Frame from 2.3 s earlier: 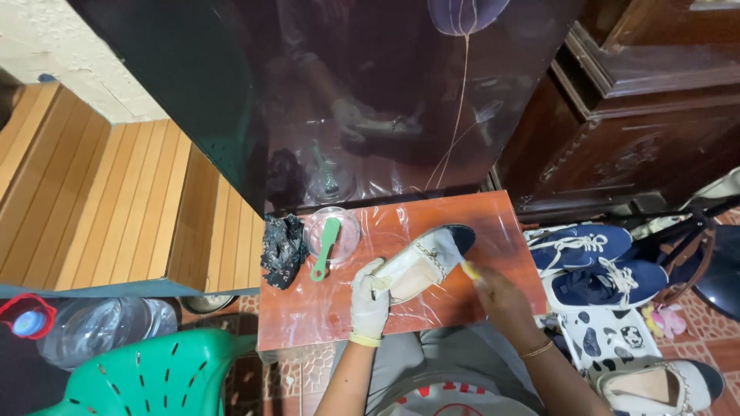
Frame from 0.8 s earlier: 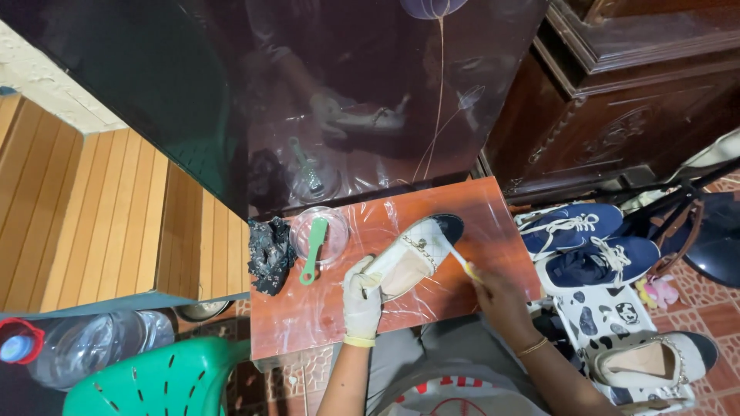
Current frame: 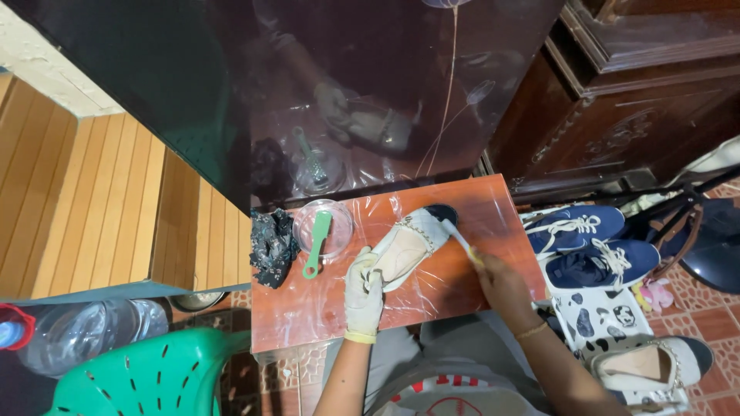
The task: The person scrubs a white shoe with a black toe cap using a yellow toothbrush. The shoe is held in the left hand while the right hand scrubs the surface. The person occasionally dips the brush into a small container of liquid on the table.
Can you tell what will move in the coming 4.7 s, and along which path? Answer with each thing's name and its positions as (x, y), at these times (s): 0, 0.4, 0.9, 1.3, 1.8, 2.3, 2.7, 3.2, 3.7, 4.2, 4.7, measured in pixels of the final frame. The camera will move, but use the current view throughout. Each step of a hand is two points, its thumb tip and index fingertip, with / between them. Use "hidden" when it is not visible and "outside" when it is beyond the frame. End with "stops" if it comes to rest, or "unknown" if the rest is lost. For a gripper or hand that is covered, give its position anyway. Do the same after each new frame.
white flat shoe with black toe cap: (409, 245) (411, 244) (416, 241) (420, 246) (416, 245) (412, 246) (414, 247) (423, 263) (420, 270) (411, 266) (409, 265)
yellow and white toothbrush: (468, 250) (458, 264) (470, 253) (468, 248) (456, 262) (418, 279) (416, 282) (456, 262) (471, 266) (473, 250) (466, 253)
left hand: (376, 270)/(373, 262) (379, 271)/(371, 253) (413, 292)/(373, 244) (398, 276)/(378, 262) (388, 269)/(373, 258) (371, 267)/(367, 260) (374, 263)/(367, 252) (384, 283)/(378, 263) (387, 283)/(377, 274) (369, 284)/(366, 270) (370, 282)/(367, 268)
right hand: (473, 266)/(474, 256) (458, 281)/(460, 269) (473, 270)/(471, 253) (474, 271)/(475, 259) (464, 283)/(462, 271) (435, 298)/(420, 279) (417, 297)/(411, 282) (457, 282)/(462, 270) (474, 284)/(477, 276) (481, 269)/(477, 258) (469, 271)/(473, 268)

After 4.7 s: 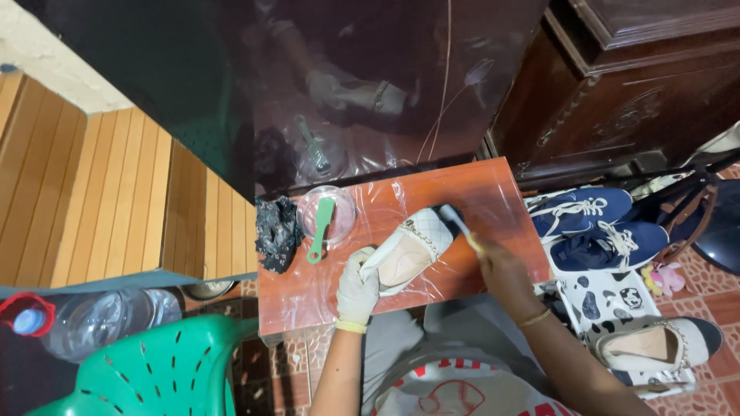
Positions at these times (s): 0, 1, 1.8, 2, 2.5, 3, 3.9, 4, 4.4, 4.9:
white flat shoe with black toe cap: (412, 248) (410, 247) (411, 243) (418, 241) (413, 233) (403, 234) (408, 236) (409, 238) (410, 238) (416, 241)
yellow and white toothbrush: (468, 236) (478, 241) (483, 250) (497, 230) (447, 225) (429, 242) (417, 258) (411, 276) (411, 270) (417, 275)
left hand: (373, 266)/(370, 252) (371, 264)/(368, 253) (370, 260)/(368, 248) (375, 276)/(377, 255) (380, 265)/(379, 255) (378, 261)/(370, 260) (377, 269)/(367, 257) (378, 269)/(368, 258) (376, 266)/(368, 258) (399, 267)/(374, 258)
right hand: (471, 254)/(476, 250) (483, 260)/(484, 254) (492, 265)/(487, 256) (516, 254)/(505, 232) (467, 247)/(459, 228) (446, 267)/(444, 256) (441, 277)/(419, 258) (432, 294)/(411, 272) (425, 290)/(410, 263) (415, 290)/(404, 266)

